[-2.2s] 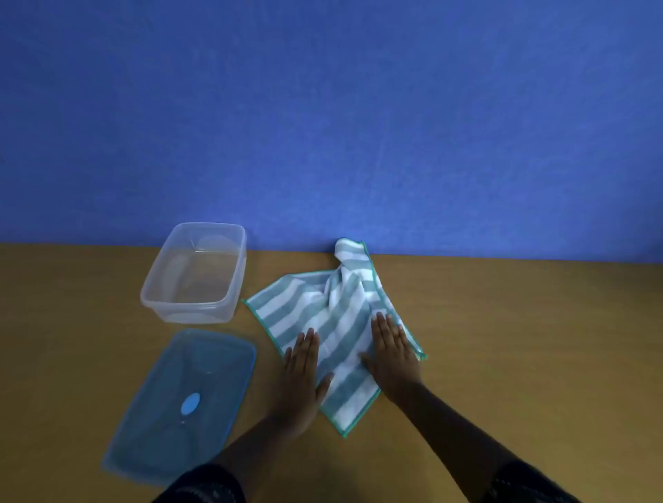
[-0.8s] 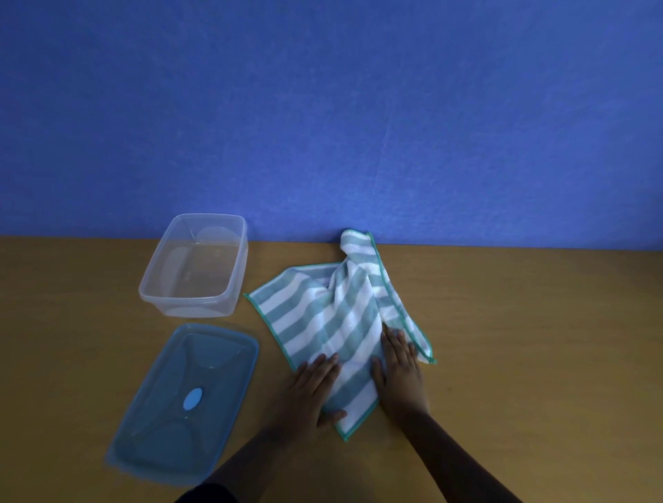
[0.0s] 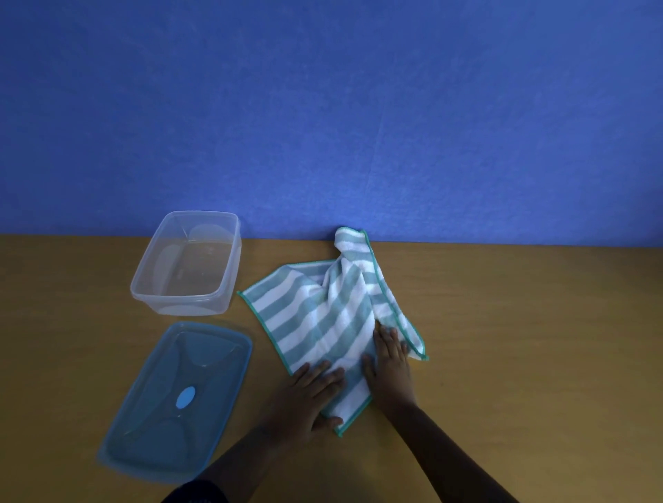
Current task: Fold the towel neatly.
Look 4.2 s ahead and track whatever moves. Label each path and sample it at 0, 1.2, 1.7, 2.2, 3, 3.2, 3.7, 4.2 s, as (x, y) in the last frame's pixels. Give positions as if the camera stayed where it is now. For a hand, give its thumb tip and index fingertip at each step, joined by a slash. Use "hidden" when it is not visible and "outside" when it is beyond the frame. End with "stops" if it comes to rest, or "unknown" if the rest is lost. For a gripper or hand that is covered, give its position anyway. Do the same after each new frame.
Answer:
green and white striped towel: (331, 316) (363, 293) (360, 334) (363, 325) (339, 315) (324, 298) (321, 292) (340, 240)
left hand: (342, 422)/(342, 390) (246, 199)/(247, 196) (312, 258)/(319, 228) (368, 274)/(375, 263) (323, 201)/(315, 236) (296, 182)/(300, 209) (330, 202)/(333, 199) (251, 171)/(255, 168)
right hand: (366, 352)/(379, 323) (488, 182)/(484, 186) (433, 208)/(452, 234) (387, 216)/(389, 239) (347, 286)/(359, 255) (362, 311)/(363, 297) (353, 293)/(350, 281) (434, 209)/(439, 210)

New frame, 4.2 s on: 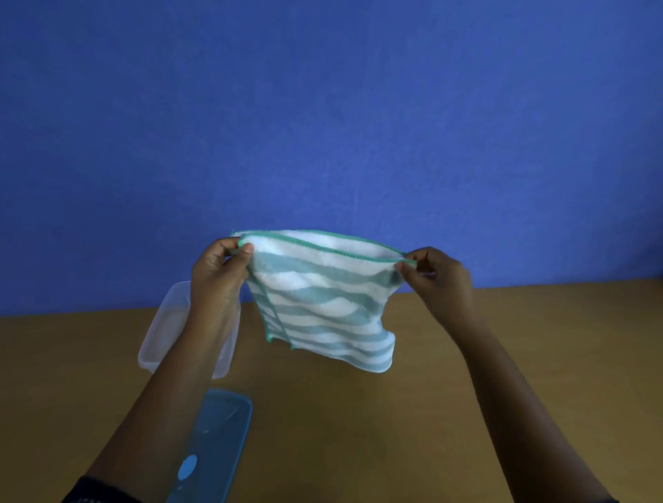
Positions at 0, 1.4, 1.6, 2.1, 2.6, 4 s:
green and white striped towel: (323, 296) (318, 381) (322, 382) (374, 359) (345, 321) (369, 358)
left hand: (248, 246)/(251, 244) (340, 303)/(339, 308) (339, 296)/(337, 302) (320, 353)/(312, 353) (264, 316)/(259, 314) (368, 323)/(367, 308)
right hand: (399, 264)/(403, 264) (333, 293)/(335, 291) (335, 290)/(339, 293) (389, 245)/(392, 250) (453, 241)/(448, 249) (364, 297)/(364, 296)

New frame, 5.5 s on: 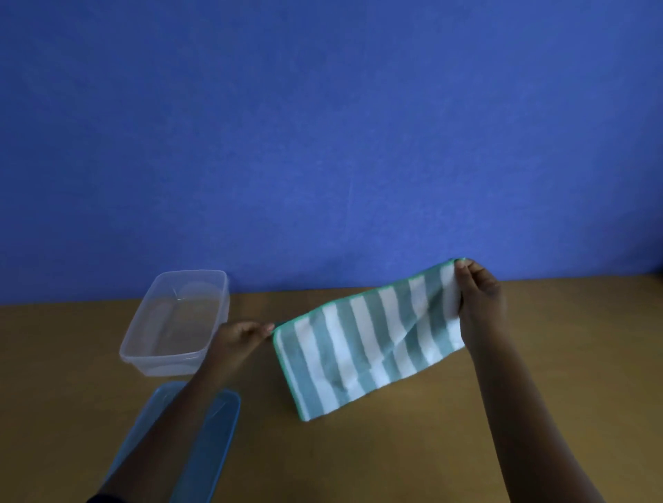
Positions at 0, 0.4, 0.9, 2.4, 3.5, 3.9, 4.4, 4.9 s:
green and white striped towel: (368, 337) (399, 328) (378, 344) (339, 349) (341, 392) stops
left hand: (270, 327)/(271, 335) (311, 389)/(298, 380) (306, 353)/(296, 347) (260, 358)/(256, 365) (257, 360)/(256, 357) (262, 360)/(261, 355) (297, 362)/(293, 343) (329, 392)/(313, 378)
right hand: (457, 262)/(448, 267) (428, 246)/(427, 251) (415, 243)/(420, 247) (449, 354)/(445, 353) (422, 355)/(418, 351) (420, 355)/(418, 353) (397, 353)/(396, 338) (358, 379)/(372, 354)

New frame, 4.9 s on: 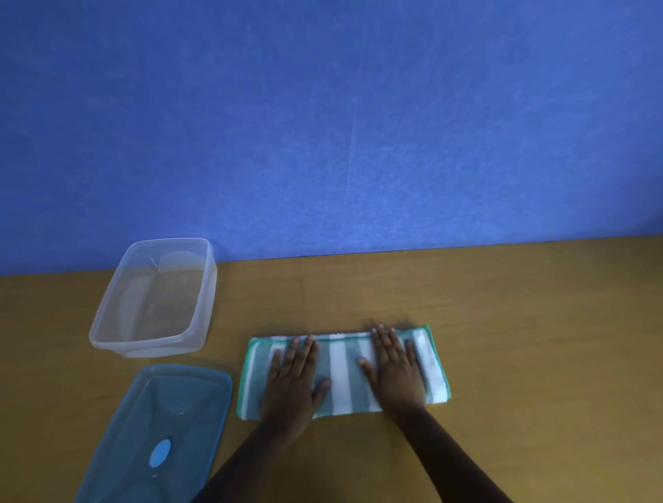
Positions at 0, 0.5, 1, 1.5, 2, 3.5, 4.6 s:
green and white striped towel: (343, 373) (343, 373) (343, 373) (341, 375) (339, 377) (318, 378) (324, 377)
left hand: (328, 374)/(311, 355) (310, 391)/(297, 376) (303, 401)/(291, 386) (302, 402)/(289, 387) (303, 403)/(289, 384) (302, 403)/(290, 384) (277, 392)/(260, 357)
right hand: (360, 357)/(375, 329) (401, 352)/(402, 325) (421, 369)/(448, 361) (413, 372)/(436, 370) (421, 373)/(436, 350) (374, 355)/(370, 334) (381, 363)/(405, 350)

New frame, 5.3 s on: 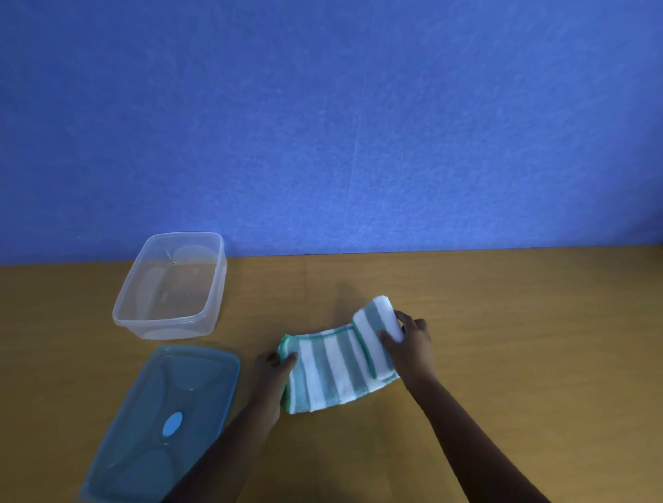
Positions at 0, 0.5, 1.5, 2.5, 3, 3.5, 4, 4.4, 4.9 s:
green and white striped towel: (338, 361) (333, 366) (320, 371) (314, 373) (317, 372) (316, 342) (322, 351) stops
left hand: (297, 356)/(290, 355) (294, 361)/(287, 361) (277, 353)/(280, 363) (277, 353)/(279, 363) (277, 354)/(282, 365) (317, 330)/(326, 325) (305, 318)/(329, 327) (308, 320)/(321, 337) (311, 318)/(309, 323)
right hand: (383, 331)/(394, 308) (382, 341)/(389, 308) (321, 380)/(318, 335) (311, 369)/(328, 329) (331, 358)/(362, 339) (316, 353)/(320, 323) (335, 323)/(345, 313) (339, 321)/(338, 323) (324, 324)/(329, 322)

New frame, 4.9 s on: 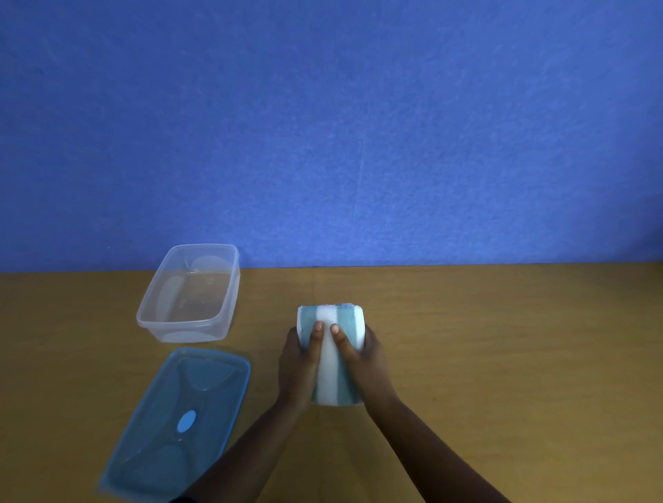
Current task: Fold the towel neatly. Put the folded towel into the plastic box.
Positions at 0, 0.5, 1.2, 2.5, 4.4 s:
green and white striped towel: (331, 355) (326, 356) (323, 355) (353, 329) (314, 344)
clear plastic box: (192, 294) (192, 294) (192, 294) (282, 302) (318, 341)
left hand: (318, 321)/(316, 327) (315, 323)/(309, 326) (308, 323)/(303, 328) (302, 377)/(307, 330) (282, 349)/(277, 310)
right hand: (330, 326)/(335, 325) (327, 325)/(330, 327) (318, 342)/(338, 319) (360, 320)/(374, 307) (323, 328)/(332, 323)

